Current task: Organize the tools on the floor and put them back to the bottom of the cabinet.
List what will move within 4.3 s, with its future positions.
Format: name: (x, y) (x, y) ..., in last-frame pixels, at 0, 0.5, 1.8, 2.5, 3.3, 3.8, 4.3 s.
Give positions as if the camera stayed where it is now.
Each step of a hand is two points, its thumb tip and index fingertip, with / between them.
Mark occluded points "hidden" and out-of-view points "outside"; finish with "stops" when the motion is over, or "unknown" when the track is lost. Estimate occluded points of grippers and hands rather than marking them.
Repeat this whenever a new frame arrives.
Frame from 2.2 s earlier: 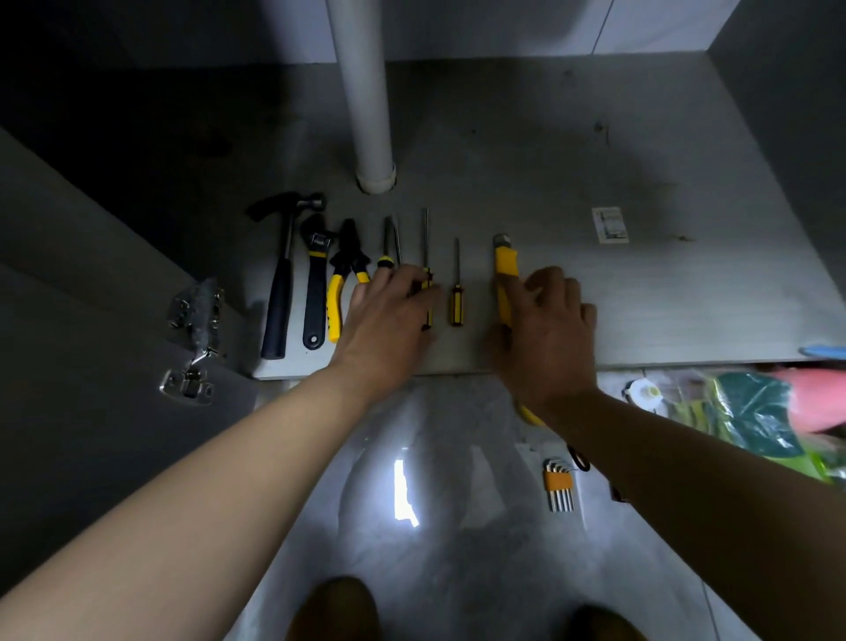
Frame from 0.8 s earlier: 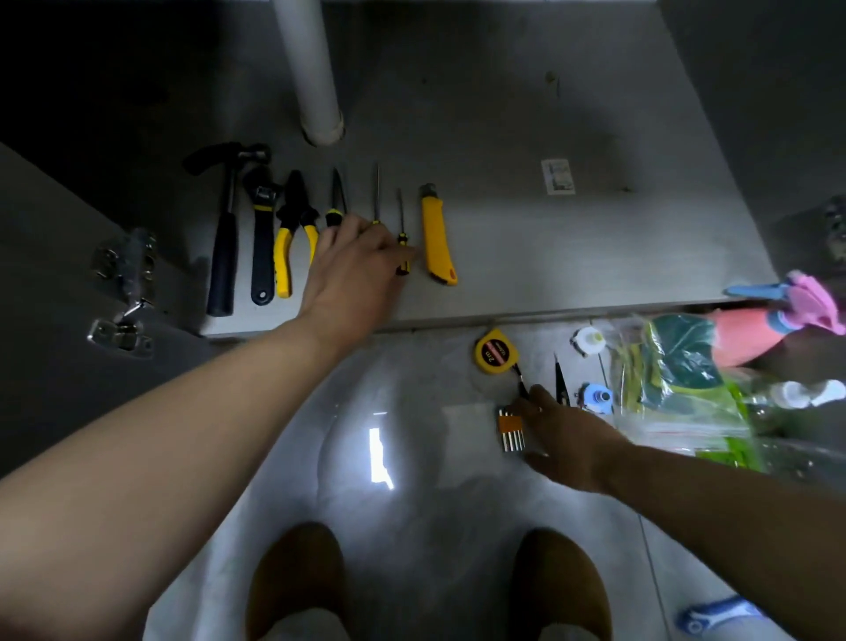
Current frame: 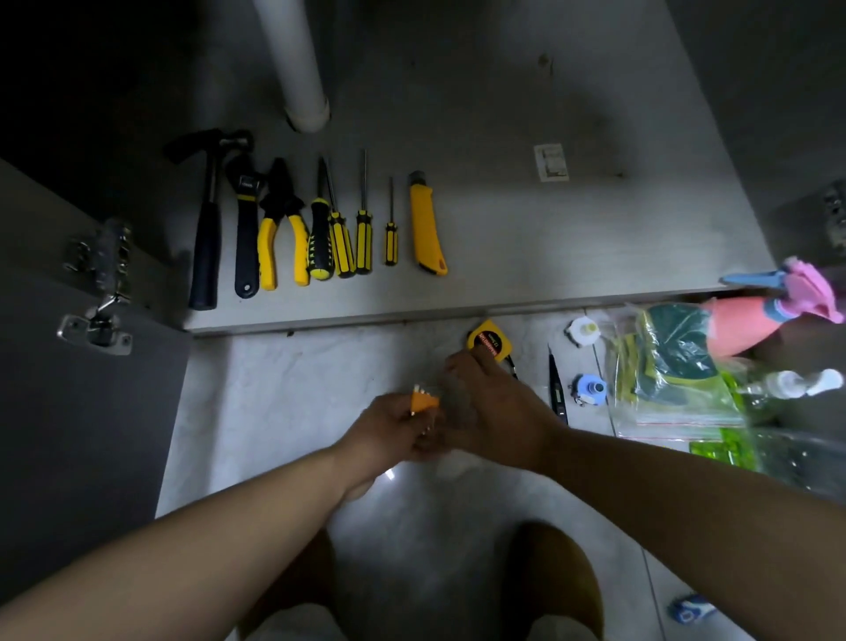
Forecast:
hex key set in orange holder: (423, 402) (422, 326) (412, 146) (405, 142) stops
yellow tape measure: (489, 341) (466, 380) (468, 141) stops
black tester pen: (556, 387) (556, 387) (556, 387) (561, 391) (546, 252) (480, 228) (470, 228)
left hand: (434, 413)/(445, 417) (433, 333)/(430, 341) (415, 153)/(420, 139) (536, 448)/(540, 444) (546, 263)/(540, 276) (484, 250)/(481, 221) (553, 350)/(569, 347)
right hand: (431, 435)/(443, 376) (456, 399)/(459, 353) (575, 224)/(570, 201) (561, 440)/(550, 415) (555, 336)/(567, 329) (581, 393)/(583, 357) (597, 404)/(595, 369)

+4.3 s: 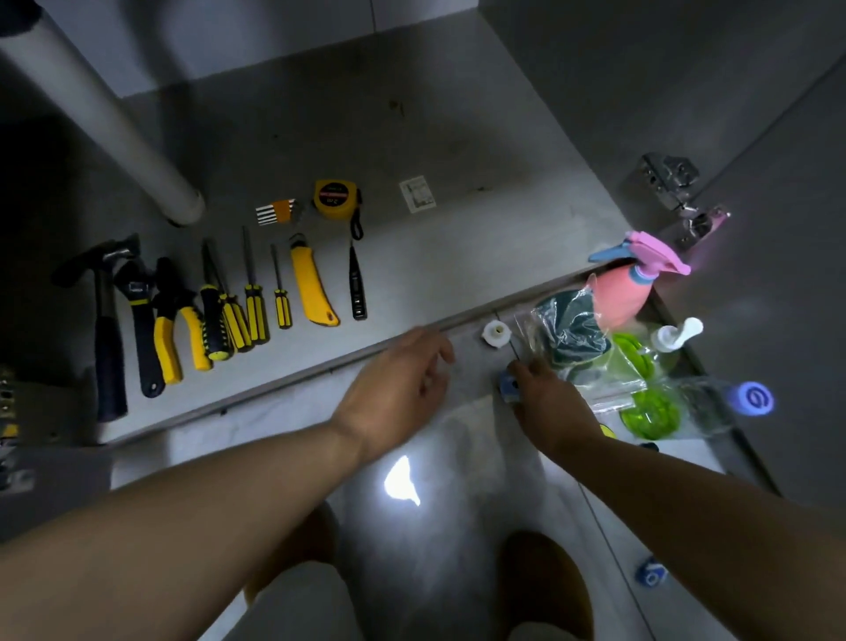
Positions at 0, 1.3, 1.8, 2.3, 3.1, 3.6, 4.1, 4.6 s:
small blue plastic fitting: (509, 386) (404, 398) (359, 308) (365, 283) (375, 265) (382, 276) (386, 266) (386, 266)
small white plastic fitting: (496, 333) (448, 390) (392, 206) (376, 206) stops
left hand: (441, 369)/(452, 363) (415, 424)/(413, 386) (371, 324)/(367, 302) (379, 303)/(364, 281) (350, 315)/(355, 273) (353, 305)/(357, 273) (355, 311)/(358, 282) (541, 400)/(552, 379)
right hand: (518, 400)/(510, 367) (462, 384)/(455, 379) (396, 192)/(393, 191) (358, 220)/(360, 231) (384, 258)/(384, 260) (361, 245)/(369, 211) (412, 235)/(411, 209) (713, 393)/(719, 412)

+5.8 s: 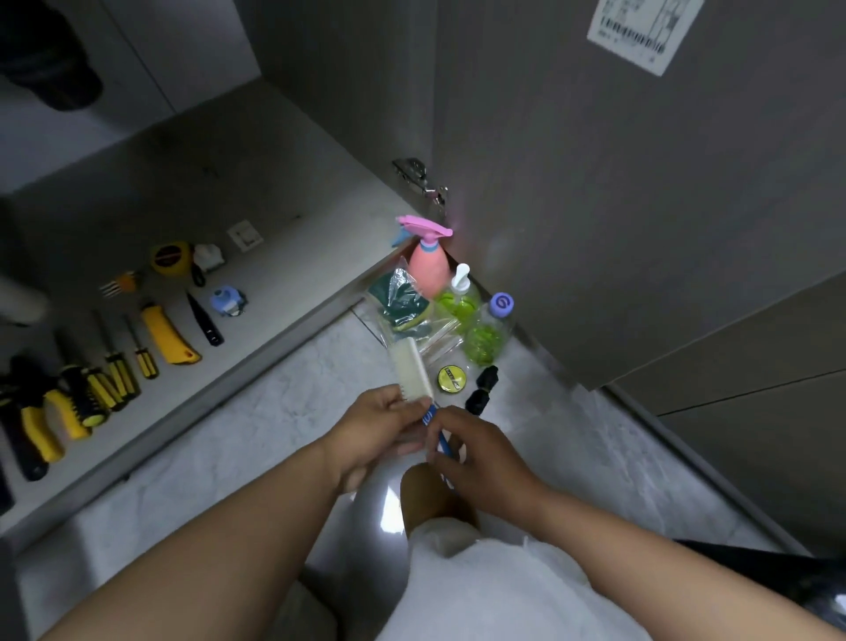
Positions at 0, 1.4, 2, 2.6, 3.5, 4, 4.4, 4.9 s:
blue and white scrub brush: (424, 403) (256, 265) stops
yellow-labelled tape roll: (451, 379) hidden (451, 375) (365, 355) (194, 315) (240, 313) (305, 273) (290, 277)
black cord bundle: (481, 390) hidden (478, 389) (462, 411) (271, 234) stops
left hand: (428, 399)/(430, 407) (245, 341)/(249, 313) (443, 410)/(465, 371) (401, 431)/(423, 403) (185, 312)/(188, 301) (239, 311)/(235, 303) (220, 321)/(229, 318) (249, 340)/(260, 341)
right hand: (430, 451)/(437, 446) (305, 312)/(304, 308) (459, 403)/(469, 386) (453, 425)/(456, 421) (279, 247)/(271, 234) (240, 336)/(223, 304) (292, 287)/(305, 264) (310, 300)/(299, 265)

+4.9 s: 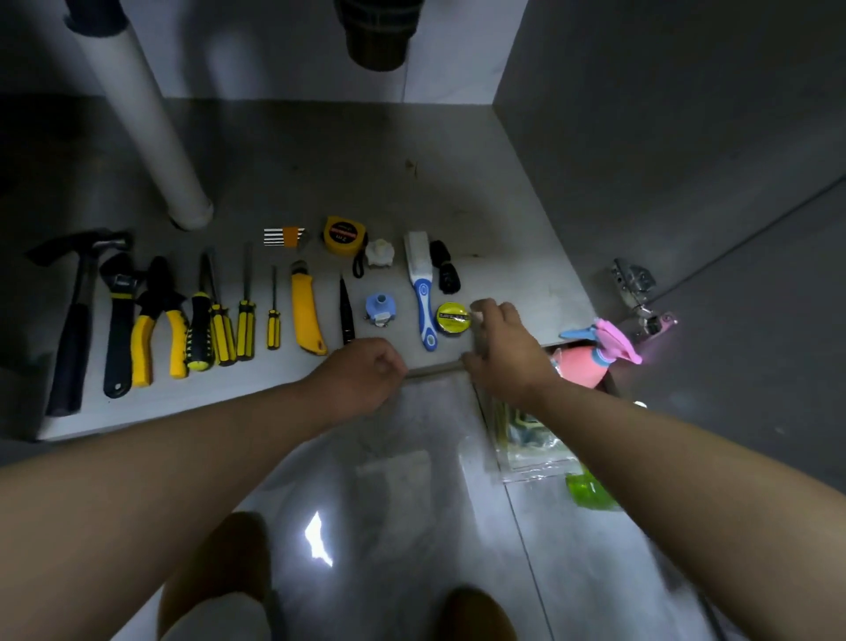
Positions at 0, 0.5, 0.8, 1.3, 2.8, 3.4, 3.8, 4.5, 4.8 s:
clear bottle with blue cap: (595, 489) (595, 489) (616, 478) (546, 363) (391, 266) (477, 260) (509, 225) stops
green soap pump bottle: (602, 428) (602, 428) (602, 428) (602, 428) (552, 225) (560, 231) stops
pink spray bottle: (583, 363) (583, 363) (583, 363) (583, 363) (583, 363) (583, 363) (583, 363) (579, 369) (614, 344)
left hand: (396, 372)/(404, 377) (514, 441)/(518, 428) (539, 477)/(536, 448) (614, 439)/(586, 360) (433, 262)/(394, 237) (494, 294)/(471, 233) (434, 291)/(437, 277) (481, 477)/(477, 468) (467, 430)/(469, 435)
right hand: (466, 355)/(472, 314) (654, 453)/(662, 430) (689, 487)/(686, 476) (703, 326)/(682, 330) (584, 181)/(587, 168) (460, 280)/(479, 250) (491, 219)/(529, 203) (602, 353)/(616, 345) (640, 263)/(667, 274)

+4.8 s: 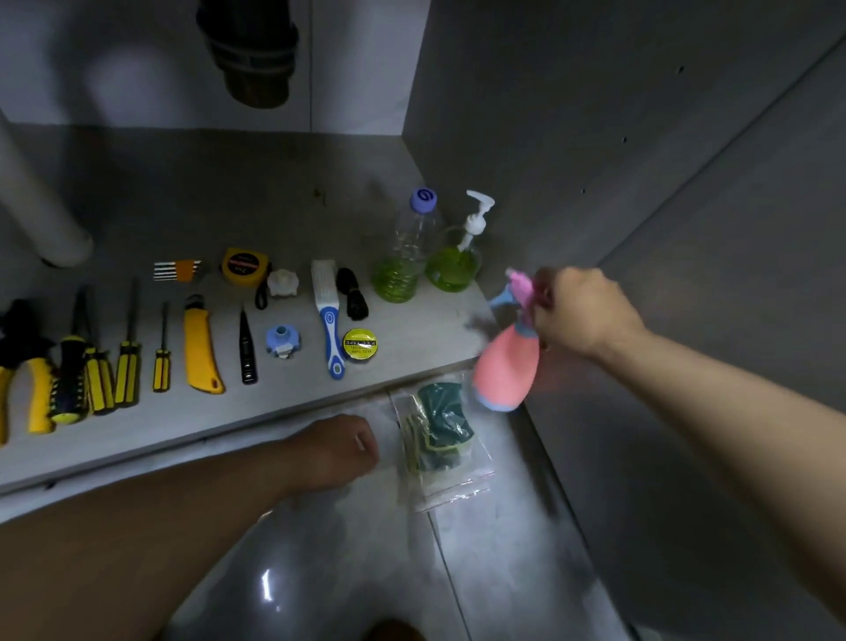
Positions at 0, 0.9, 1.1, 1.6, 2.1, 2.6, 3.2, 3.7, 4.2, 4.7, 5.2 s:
clear bottle with blue cap: (407, 248) (407, 248) (407, 248) (407, 248) (407, 248) (407, 248) (407, 248) (407, 248) (407, 248) (476, 269) (454, 299)
pink spray bottle: (509, 359) (482, 293) stops
plastic bag of sponges: (442, 435) (442, 435) (439, 438) (446, 423) (432, 329) (422, 321) (439, 331) (438, 337) (338, 270) (381, 234) (409, 234)
left hand: (373, 457)/(374, 462) (414, 452)/(384, 435) (433, 428)/(413, 428) (440, 408)/(430, 396) (364, 363)/(375, 344) (360, 348)/(362, 307) (452, 377)/(438, 308) (461, 333)/(449, 321) (349, 247)/(333, 245) (394, 216)/(389, 225) (406, 237)/(394, 226)
right hand: (517, 286)/(543, 295) (451, 406)/(467, 396) (439, 428)/(450, 430) (444, 422)/(433, 412) (441, 315)/(431, 320) (428, 312)/(422, 324) (440, 326)/(430, 329) (457, 350)/(435, 318) (409, 216)/(414, 167) (510, 245)/(511, 225) (477, 266)/(480, 237)

